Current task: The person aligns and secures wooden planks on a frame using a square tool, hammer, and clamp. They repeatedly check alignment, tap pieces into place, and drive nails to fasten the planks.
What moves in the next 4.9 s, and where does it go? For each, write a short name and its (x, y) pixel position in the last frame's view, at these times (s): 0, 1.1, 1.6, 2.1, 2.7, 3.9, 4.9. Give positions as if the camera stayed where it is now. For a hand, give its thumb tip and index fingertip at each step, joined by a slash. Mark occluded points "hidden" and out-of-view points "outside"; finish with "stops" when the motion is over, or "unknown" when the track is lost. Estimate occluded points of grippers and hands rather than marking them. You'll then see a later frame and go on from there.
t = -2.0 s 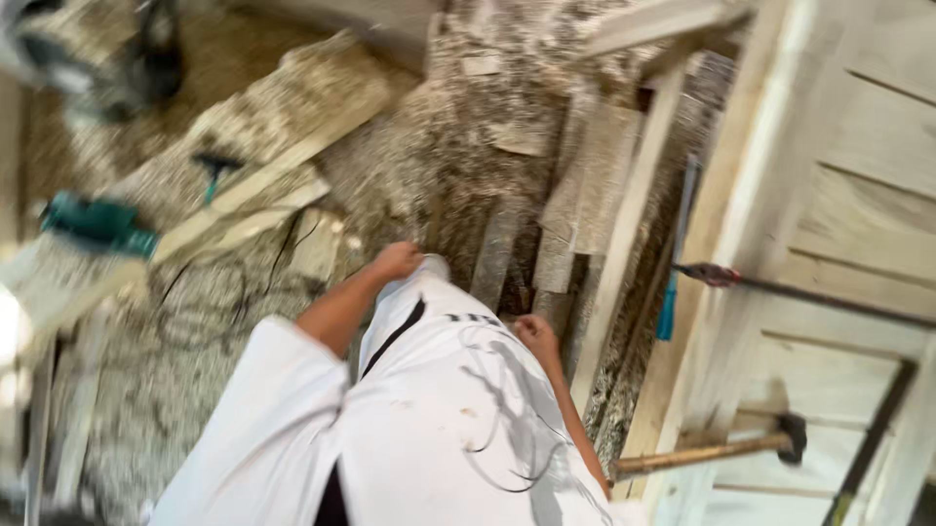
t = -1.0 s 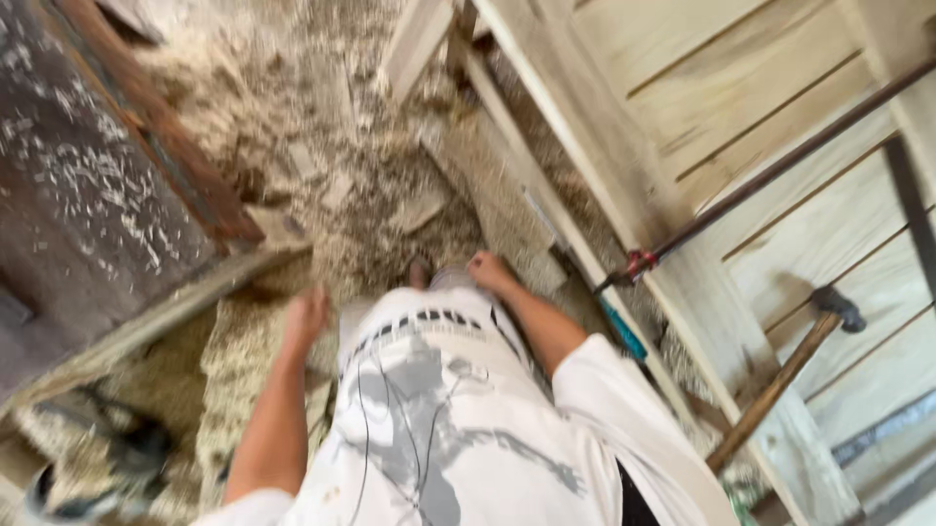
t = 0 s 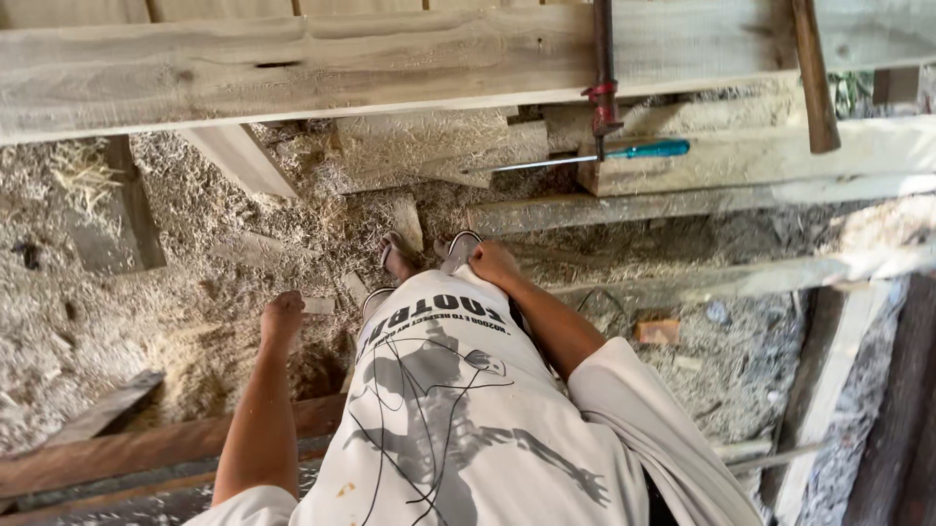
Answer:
left hand: (304, 290)/(305, 273) (256, 365)/(270, 370) (79, 336)/(98, 336) outside outside outside outside
right hand: (462, 253)/(468, 253) (217, 45)/outside (255, 44)/(264, 0) (158, 35)/(201, 3) (126, 54)/(159, 32) outside outside

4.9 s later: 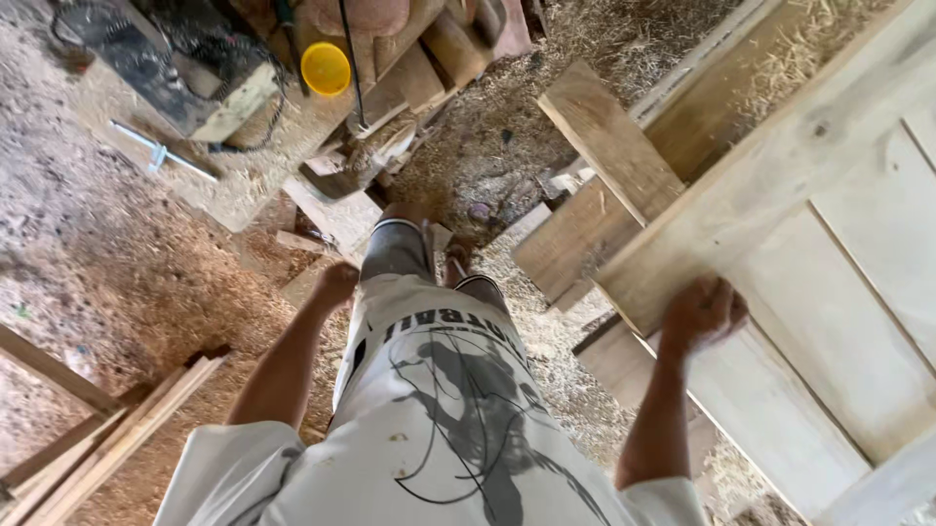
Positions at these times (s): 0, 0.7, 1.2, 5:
left hand: (365, 266)/(371, 269) (419, 144)/(418, 154) (465, 113)/(464, 116) outside
right hand: (707, 282)/(712, 281) (680, 315)/(702, 326) (684, 285)/(704, 318) (926, 48)/(935, 87)

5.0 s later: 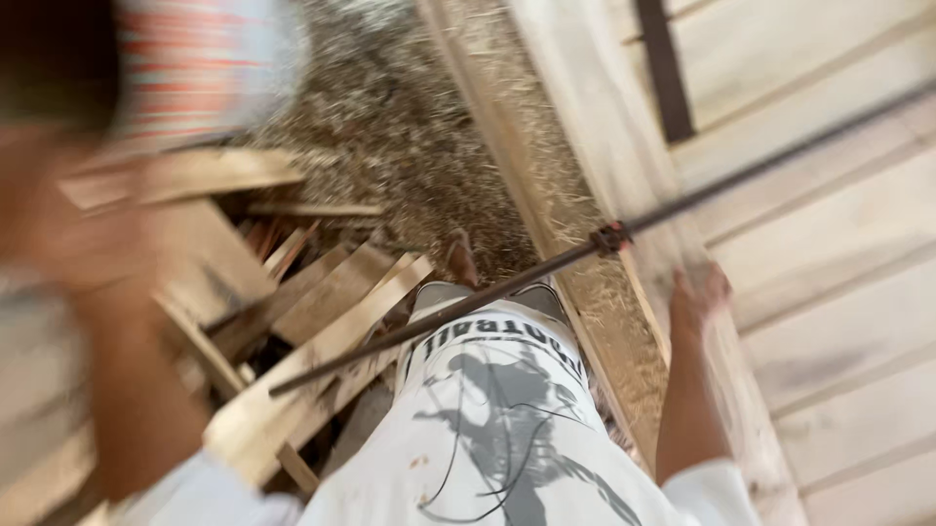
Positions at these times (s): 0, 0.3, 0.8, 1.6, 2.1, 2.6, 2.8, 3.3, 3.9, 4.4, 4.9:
white and blue nail can: (154, 70) (666, 191) (819, 342) (824, 311) (822, 320) stops
green-handled scraper: hidden (686, 170) (814, 344) (757, 422) (725, 465) (600, 513) (561, 513) outside outside hidden hidden
left hand: (269, 185)/(222, 144) (591, 270)/(591, 260) (713, 337)/(728, 341) (659, 337)/(695, 332) (596, 333)/(602, 332) (625, 371)/(664, 373) (644, 388)/(691, 388) (655, 375)/(710, 367) (649, 343)/(719, 329) (633, 382)/(696, 373) (621, 408)/(610, 410)
right hand: (680, 268)/(714, 259) (738, 317)/(734, 287) (790, 388)/(826, 362) (828, 338)/(826, 318) (708, 459)/(707, 456) (602, 518)/(598, 500) (568, 524)/(567, 509) outside outside outside (684, 504)/(687, 499)

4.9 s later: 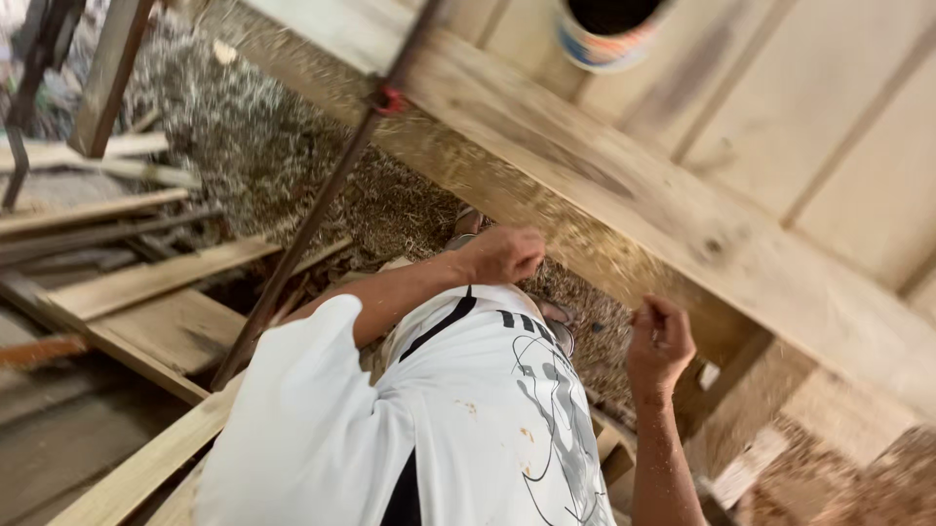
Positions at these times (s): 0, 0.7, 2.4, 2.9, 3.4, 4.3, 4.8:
black claw hammer: hidden hidden hidden hidden outside (598, 201) (589, 239)
left hand: (536, 251)/(523, 259) (373, 65)/(373, 88) outside outside outside/(3, 322) (425, 192)/(432, 199) (606, 46)/(604, 50)
right hand: (651, 310)/(652, 304) (550, 151)/(569, 150) (379, 158)/(384, 155) (402, 181)/(404, 180) (264, 145)/(260, 138) (575, 234)/(593, 224) (582, 260)/(596, 264)

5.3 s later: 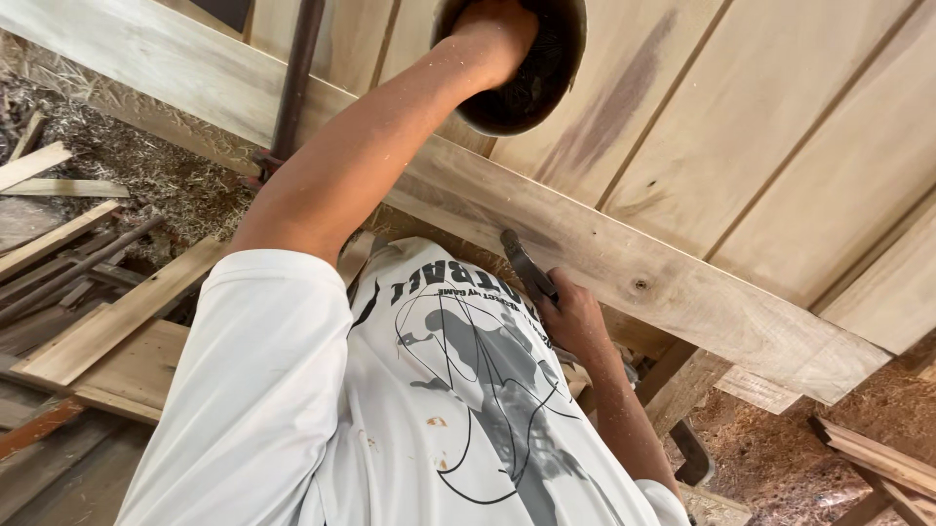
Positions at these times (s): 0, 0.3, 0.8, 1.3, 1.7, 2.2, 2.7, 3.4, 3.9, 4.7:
black claw hammer: (529, 267) (534, 266) (536, 263) (534, 265) (534, 264) (527, 264) (524, 265) (630, 219) (494, 195) (427, 139)
bunch of nails: hidden (525, 48) (524, 26) hidden hidden hidden (538, 60) (464, 136) hidden hidden
left hand: (502, 44)/(508, 42) (530, 55)/(534, 64) outside/(547, 31) (526, 58)/(530, 62) (551, 77)/(554, 69) (544, 79)/(549, 77) (535, 63)/(548, 65) (460, 79)/(504, 141) (448, 244)/(453, 272) (372, 191)/(373, 179)
right hand: (538, 293)/(547, 287) (534, 288)/(547, 288) (522, 283)/(536, 283) (521, 287)/(532, 292) (523, 286)/(533, 293) (517, 287)/(531, 291) (513, 287)/(526, 287) (579, 228)/(574, 218) (460, 232)/(461, 230) (397, 176)/(406, 183)

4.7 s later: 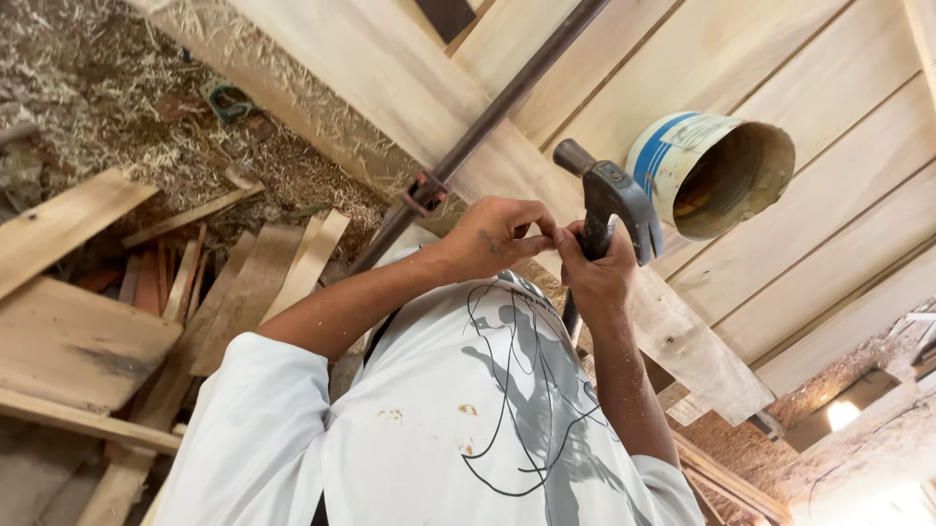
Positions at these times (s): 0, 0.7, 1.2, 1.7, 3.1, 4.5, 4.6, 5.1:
black claw hammer: (604, 212) (597, 173) (565, 133) (515, 112) (500, 114) (499, 120) (494, 111) (523, 115)
bunch of nails: hidden (424, 98) (432, 106) (442, 110) hidden hidden hidden hidden
left hand: (555, 249)/(552, 235) (446, 88)/(452, 84) (449, 87)/(452, 81) (460, 90)/(463, 86) (432, 93)/(429, 102) (428, 110)/(423, 112) stops
right hand: (558, 232)/(562, 239) (565, 196)/(572, 190) (541, 170)/(543, 154) (510, 156)/(530, 115) (502, 154)/(518, 138) (501, 161)/(521, 142) (500, 152)/(519, 126) (507, 153)/(518, 138)

